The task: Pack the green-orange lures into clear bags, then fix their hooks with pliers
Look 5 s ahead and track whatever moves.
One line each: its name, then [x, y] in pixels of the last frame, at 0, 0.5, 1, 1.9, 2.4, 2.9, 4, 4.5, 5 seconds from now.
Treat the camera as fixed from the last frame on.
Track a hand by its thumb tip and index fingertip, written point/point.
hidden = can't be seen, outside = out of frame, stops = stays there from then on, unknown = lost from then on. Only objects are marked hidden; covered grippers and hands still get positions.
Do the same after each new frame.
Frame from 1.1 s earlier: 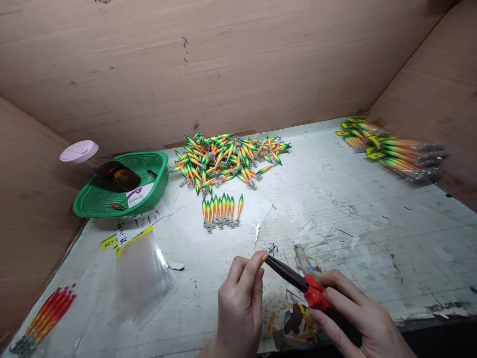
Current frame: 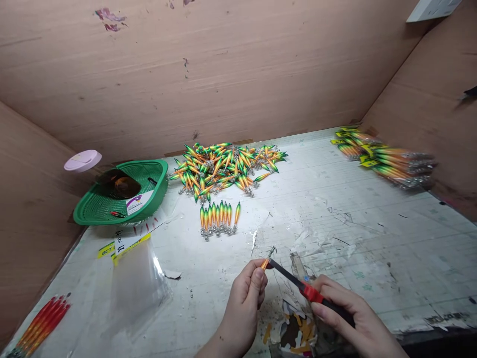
red and black pliers: [310, 293] [312, 300] [311, 296] [310, 301] [326, 254] stops
green-orange lure: [265, 266] [265, 267] [263, 268] [259, 273] [190, 219] [192, 232] [196, 219] stops
left hand: [267, 265]/[272, 272] [266, 262]/[269, 275] [260, 267]/[267, 278] [253, 268]/[255, 284] [194, 223]/[197, 227] [192, 215]/[188, 215] [242, 208]/[237, 205] [246, 181]/[239, 180] [276, 171]/[271, 165]
right hand: [311, 302]/[313, 319] [315, 311]/[310, 323] [315, 311]/[310, 318] [315, 313]/[313, 328] [326, 267]/[324, 260] [323, 267]/[322, 259] stops

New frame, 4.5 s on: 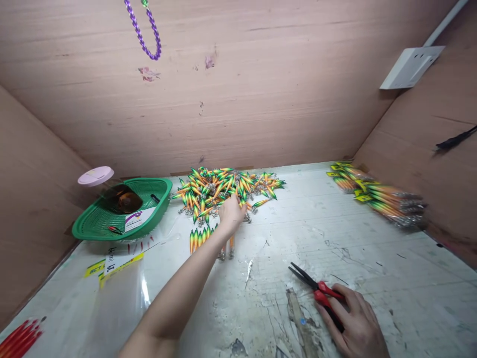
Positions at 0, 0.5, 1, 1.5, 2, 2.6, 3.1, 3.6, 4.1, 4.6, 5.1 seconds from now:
red and black pliers: [320, 291] [320, 292] [322, 291] [328, 291] [326, 292] [326, 291] [325, 290] [329, 292] [331, 291] [351, 325] [352, 357]
green-orange lure: [262, 203] [263, 199] [255, 190] [289, 261] [249, 247] [243, 242] [238, 238] stops
green-orange lure: hidden hidden hidden hidden hidden [277, 188] [260, 178] [280, 196] [289, 243] [292, 272] [291, 289]
left hand: [244, 206]/[238, 204] [274, 198]/[270, 192] [262, 190]/[260, 186] [295, 256]/[293, 250] [250, 239]/[250, 249] [285, 200]/[285, 193] [267, 169]/[263, 163] [278, 187]/[277, 182] [290, 237]/[289, 221] [298, 263]/[299, 246] [298, 282]/[305, 264]
right hand: [319, 306]/[320, 299] [320, 305]/[321, 297] [322, 305]/[322, 298] [326, 303]/[323, 294] [325, 304]/[322, 294] [326, 304]/[324, 296] [326, 303]/[324, 298] [330, 302]/[326, 297] [330, 303]/[326, 297] [355, 344]/[348, 350] outside

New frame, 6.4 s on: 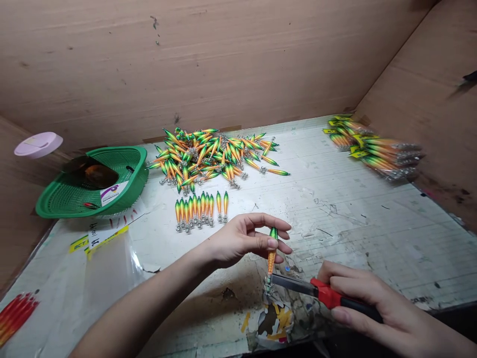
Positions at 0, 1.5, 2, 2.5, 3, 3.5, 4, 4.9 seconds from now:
red and black pliers: [324, 293] [302, 281] [307, 282] [308, 285] [313, 250] [315, 250] [320, 251] [326, 250]
green-orange lure: [272, 252] [242, 259] [244, 261] [245, 263] [236, 207] hidden hidden [239, 204]
green-orange lure: [278, 172] [278, 172] [278, 172] [278, 172] [278, 172] [278, 172] [265, 158] [264, 207]
left hand: [284, 247]/[287, 230] [252, 261]/[261, 250] [248, 270]/[260, 246] [251, 270]/[262, 253] [237, 207]/[243, 211] [258, 188]/[263, 185] [271, 159]/[274, 154] [265, 211]/[267, 215]
right hand: [336, 316]/[322, 305] [303, 300]/[298, 299] [309, 299]/[303, 302] [309, 298]/[315, 313] [312, 262]/[312, 258] [314, 261]/[312, 255] [319, 260]/[315, 254] [324, 261]/[320, 259]

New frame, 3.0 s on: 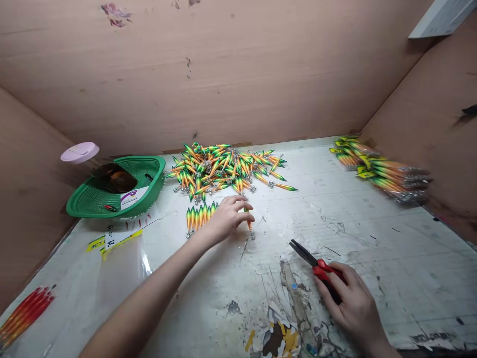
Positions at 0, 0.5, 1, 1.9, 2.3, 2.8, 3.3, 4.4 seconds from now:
red and black pliers: [320, 268] [323, 269] [328, 270] [335, 270] [337, 290] [336, 297] [341, 305] [332, 281]
green-orange lure: [285, 187] [285, 187] [276, 174] [275, 221] [290, 256] [288, 265] [286, 265] [258, 229]
left hand: [246, 219]/[251, 223] [266, 202]/[271, 199] [280, 175]/[283, 170] [273, 225]/[275, 229] [288, 258]/[296, 263] [282, 262]/[297, 276] [281, 266]/[291, 260] [260, 231]/[267, 234]
right hand: [320, 281]/[319, 277] [322, 280]/[320, 273] [327, 280]/[323, 273] [332, 281]/[328, 278] [338, 305]/[333, 305] [338, 312]/[334, 317] [344, 323]/[335, 322] [330, 296]/[329, 297]

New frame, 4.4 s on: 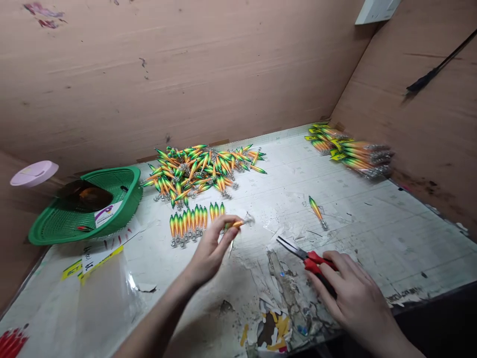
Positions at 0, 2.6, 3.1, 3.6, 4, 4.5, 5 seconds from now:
red and black pliers: [312, 262] hidden hidden hidden [309, 239] [267, 242] [254, 242]
green-orange lure: [236, 225] hidden hidden hidden [226, 213] stops
green-orange lure: hidden [260, 169] [237, 160] [247, 194] [239, 233] [229, 267] [226, 272]
green-orange lure: hidden hidden hidden [272, 182] [253, 208] [247, 253] [241, 251]
left hand: [239, 226]/[247, 228] [259, 177]/[260, 170] [243, 156]/[242, 154] [245, 195]/[240, 195] [233, 239]/[229, 240] [221, 275]/[229, 266] [223, 277]/[229, 271]

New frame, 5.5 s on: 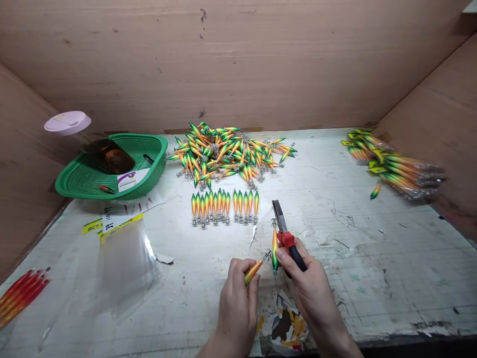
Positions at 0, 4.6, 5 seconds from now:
green-orange lure: [376, 190] [356, 186] [313, 228]
left hand: [251, 275]/[258, 267] [368, 189]/[358, 188] [321, 235]/[317, 234]

